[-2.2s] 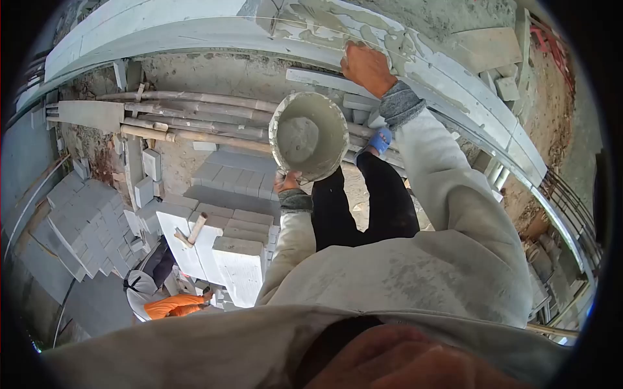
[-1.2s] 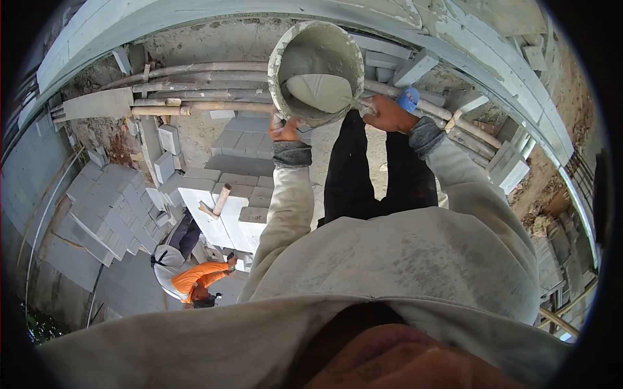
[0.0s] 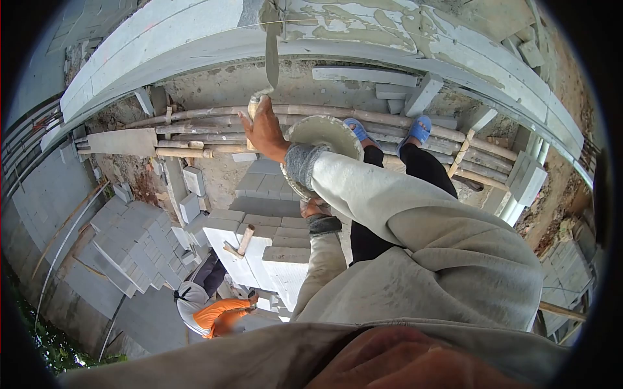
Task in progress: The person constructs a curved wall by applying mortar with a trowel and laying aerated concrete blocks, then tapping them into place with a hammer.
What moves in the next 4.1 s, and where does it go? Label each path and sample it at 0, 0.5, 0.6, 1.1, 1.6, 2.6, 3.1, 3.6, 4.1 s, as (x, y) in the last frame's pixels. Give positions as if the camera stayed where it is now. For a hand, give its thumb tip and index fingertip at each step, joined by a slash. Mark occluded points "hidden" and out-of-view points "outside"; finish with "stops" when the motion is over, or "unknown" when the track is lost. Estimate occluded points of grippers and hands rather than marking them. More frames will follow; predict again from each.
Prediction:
mortar bucket: (323, 146) (330, 134) (326, 130) (318, 121) (319, 138) (324, 131) (307, 120) (299, 168) (320, 151)
trowel with wooden handle: (270, 73) (347, 136) (345, 126) (335, 59) (261, 24) (344, 128) (342, 108) (276, 31) (283, 59)
left hand: (316, 199)/(309, 190) (328, 175)/(319, 162) (324, 171)/(317, 161) (314, 165)/(306, 158) (311, 189)/(306, 184) (317, 169)/(300, 153) (302, 166)/(293, 157) (300, 207)/(294, 202) (313, 207)/(310, 202)
right hand: (241, 116)/(260, 100) (361, 142)/(368, 136) (358, 143)/(365, 139) (358, 101)/(348, 93) (233, 80)/(258, 52) (362, 141)/(369, 133) (388, 140)/(370, 129) (245, 80)/(270, 51) (245, 105)/(275, 80)

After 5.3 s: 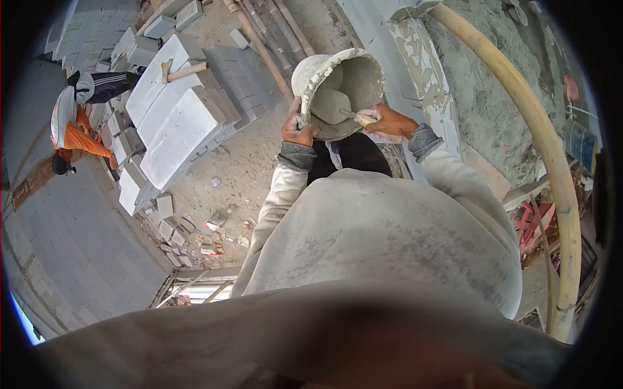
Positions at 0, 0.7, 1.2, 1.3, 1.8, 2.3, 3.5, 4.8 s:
mortar bucket: (339, 93) (327, 84) (288, 107) (288, 108) (297, 83) (219, 91) (157, 62) (160, 62)
trowel with wooden handle: (343, 111) (444, 37) (435, 7) (436, 4) (307, 82) (221, 99) (155, 58) (155, 51)
left hand: (309, 127)/(305, 108) (303, 129)/(298, 121) (276, 151)/(268, 143) (277, 154)/(270, 147) (280, 134)/(274, 130) (219, 139)/(213, 134) (151, 82)/(154, 86) (200, 163)/(201, 147)
right hand: (367, 131)/(363, 124) (456, 76)/(460, 72) (443, 38)/(451, 36) (444, 36)/(453, 35) (354, 105)/(348, 87) (223, 90)/(227, 74) (147, 52)/(151, 42) (233, 134)/(212, 106)

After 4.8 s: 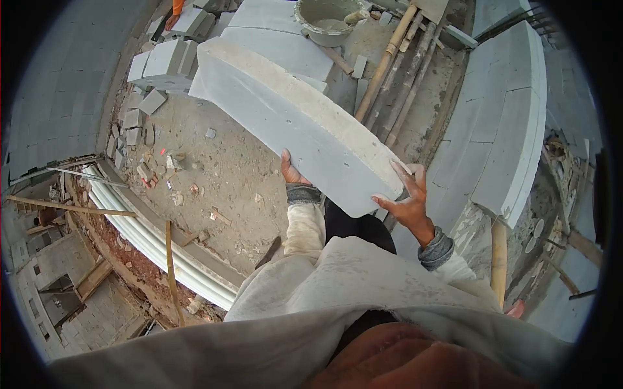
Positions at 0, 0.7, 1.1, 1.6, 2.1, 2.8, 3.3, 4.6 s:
aerated concrete block: (302, 122) (464, 197) (504, 229) (481, 328) (464, 294) (467, 268) (464, 264) (468, 257)
left hand: (285, 154)/(294, 138) (460, 180)/(466, 186) (479, 254)/(476, 252) (440, 255)/(438, 243) (282, 180)/(273, 172) (255, 212)/(251, 205) (257, 212)/(253, 205) (283, 216)/(285, 207)
right hand: (376, 202)/(395, 166) (465, 291)/(511, 283) (474, 305)/(492, 303) (469, 348)/(490, 349) (452, 320)/(468, 318) (454, 292)/(470, 292) stops

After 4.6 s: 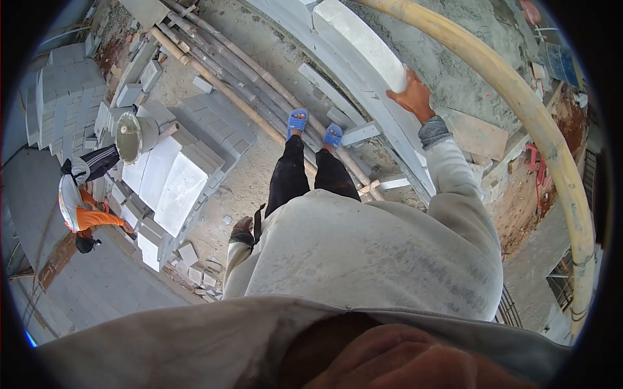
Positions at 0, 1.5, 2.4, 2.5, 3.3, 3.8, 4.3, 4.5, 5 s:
aerated concrete block: (364, 56) (396, 74) (405, 93) (405, 92) (409, 98) (400, 95) (400, 95) (401, 93) (398, 79)
left hand: (253, 224)/(250, 217) (342, 25)/(327, 3) (337, 18)/(327, 23) (337, 18)/(327, 22) (362, 34)/(340, 37) (388, 64)/(366, 56) (390, 68)/(367, 56) (389, 66)/(367, 56) (382, 64)/(361, 59)
right hand: (393, 93)/(409, 66) (450, 130)/(464, 142) (445, 155)/(442, 172) (445, 155)/(442, 172) (445, 157)/(443, 172) (446, 197)/(438, 194) (449, 185)/(440, 189) (450, 192)/(439, 196) (459, 121)/(450, 126)

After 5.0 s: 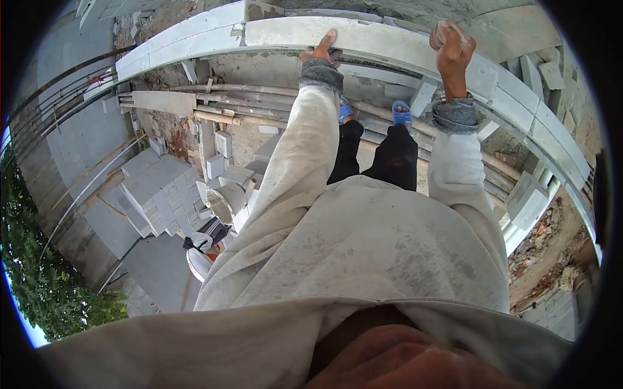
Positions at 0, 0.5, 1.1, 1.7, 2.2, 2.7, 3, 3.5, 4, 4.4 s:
aerated concrete block: (350, 37) (347, 35) (313, 35) (325, 31) (378, 40) (390, 44) stops
right hand: (444, 25)/(442, 40) (437, 38)/(433, 50) (347, 12)/(359, 27) (344, 20)/(347, 27) (379, 55)/(384, 62) (464, 92)/(480, 74) (461, 89)/(474, 73) (462, 89)/(475, 74) (463, 88)/(475, 74) (467, 92)/(477, 74)

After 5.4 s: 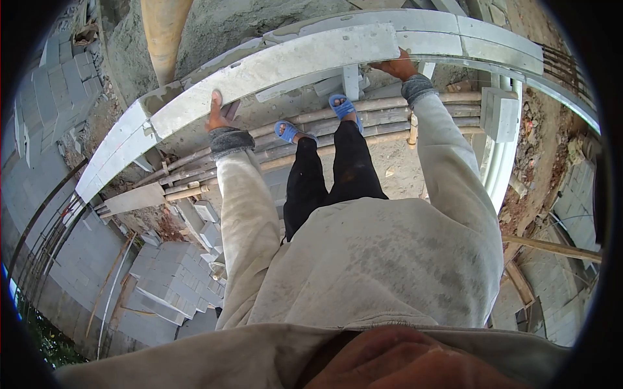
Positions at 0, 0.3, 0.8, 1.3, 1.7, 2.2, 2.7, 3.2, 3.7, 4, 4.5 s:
aerated concrete block: (273, 64) (271, 64) (273, 63) (270, 63) (270, 62) (275, 61) (275, 64) (274, 65) (270, 63) (267, 70) (263, 53)
right hand: (372, 61)/(374, 40) (369, 61)/(373, 40) (368, 60)/(368, 40) (367, 59)/(369, 36) (379, 56)/(384, 39) (406, 24)/(405, 34) (406, 50)/(398, 45) (437, 37)/(432, 43) (433, 24)/(432, 38) (431, 33)/(430, 44) (420, 115)/(415, 110)

